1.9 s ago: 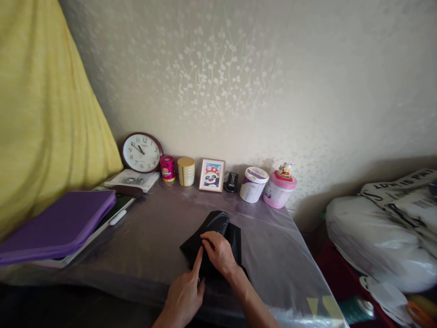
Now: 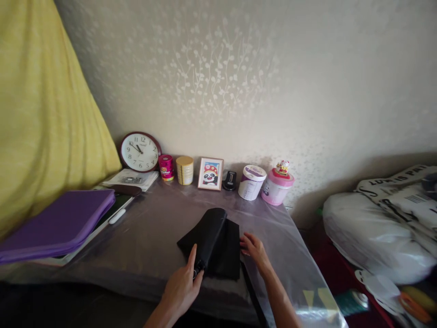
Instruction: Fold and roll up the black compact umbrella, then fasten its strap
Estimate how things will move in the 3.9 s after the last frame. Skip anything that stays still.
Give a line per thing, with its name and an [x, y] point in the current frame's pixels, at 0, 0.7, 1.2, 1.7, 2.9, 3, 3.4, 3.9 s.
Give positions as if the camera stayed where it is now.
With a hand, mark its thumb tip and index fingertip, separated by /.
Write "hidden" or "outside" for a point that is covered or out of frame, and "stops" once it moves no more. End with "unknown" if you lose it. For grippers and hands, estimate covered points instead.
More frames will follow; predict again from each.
right hand: [243, 237]/[242, 234] [225, 235]/[228, 225] [207, 230]/[211, 220] [203, 234]/[200, 227] [222, 212]/[220, 208] [227, 214]/[225, 210] [230, 230]/[231, 224] [234, 228]/[232, 223]

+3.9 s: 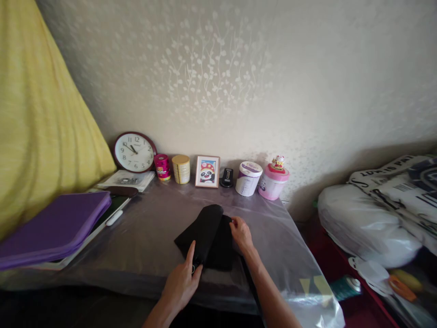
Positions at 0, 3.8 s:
black compact umbrella: [207, 238] [227, 236]

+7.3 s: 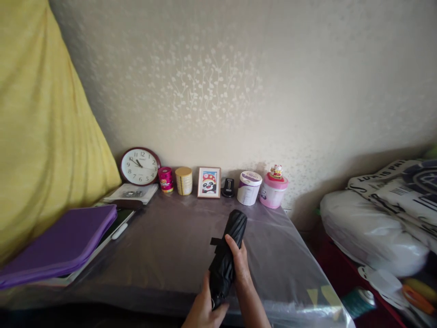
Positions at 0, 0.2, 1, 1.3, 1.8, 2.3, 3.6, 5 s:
black compact umbrella: [226, 256] [226, 255] [220, 252] [220, 252] [220, 253] [219, 253] [218, 254] [216, 249]
left hand: [225, 302]/[213, 269] [226, 297]/[219, 269] [202, 285]/[206, 252] [203, 284]/[206, 253] [200, 284]/[207, 255] [202, 287]/[206, 254] [199, 288]/[210, 259] [196, 272]/[196, 251]
right hand: [229, 237]/[228, 234] [228, 236]/[229, 235] [226, 244]/[223, 239] [229, 250]/[228, 250] [227, 251]/[223, 253] [222, 247]/[221, 247] [221, 248]/[218, 245] [253, 254]/[249, 255]

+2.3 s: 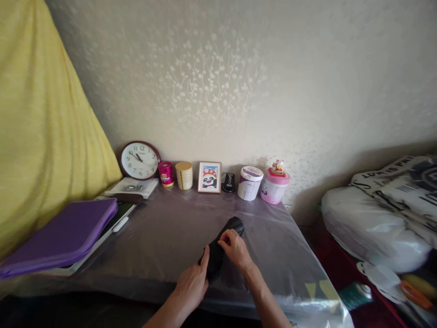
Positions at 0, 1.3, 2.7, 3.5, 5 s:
black compact umbrella: [219, 247] [218, 248] [216, 243] [212, 237] [245, 250]
left hand: [201, 279]/[206, 248] [198, 280]/[210, 253] [196, 265]/[196, 244] [186, 249]/[187, 231] [214, 269]/[202, 285]
right hand: [222, 241]/[221, 241] [220, 243]/[218, 239] [253, 249]/[249, 250] [252, 250]/[249, 252] unknown

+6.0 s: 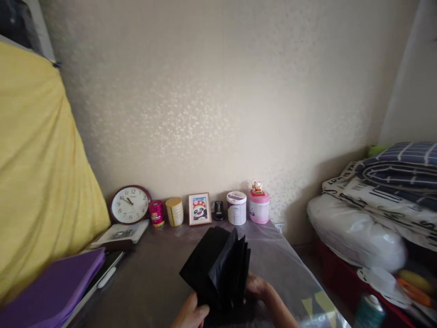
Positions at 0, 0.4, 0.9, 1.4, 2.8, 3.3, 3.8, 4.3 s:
black compact umbrella: [218, 268] [219, 270] [222, 274] [223, 278] [223, 275] [223, 274] [222, 278] [223, 280]
left hand: [207, 308]/[210, 303] [210, 302]/[204, 285] [203, 313]/[202, 285] [202, 317]/[205, 282] [211, 324]/[214, 284] [210, 327]/[210, 287] [211, 327]/[207, 286] [212, 322]/[203, 291]

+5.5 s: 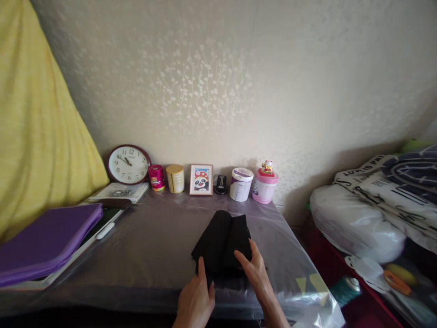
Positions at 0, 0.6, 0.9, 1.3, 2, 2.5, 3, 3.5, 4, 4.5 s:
right hand: [239, 249]/[244, 237] [206, 243]/[209, 229] [204, 246]/[207, 232] [198, 242]/[196, 246] [206, 244]/[202, 243] [220, 215]/[218, 211] [251, 235]/[250, 232] [248, 252]/[252, 244] [246, 254]/[253, 247] [229, 247]/[234, 236]

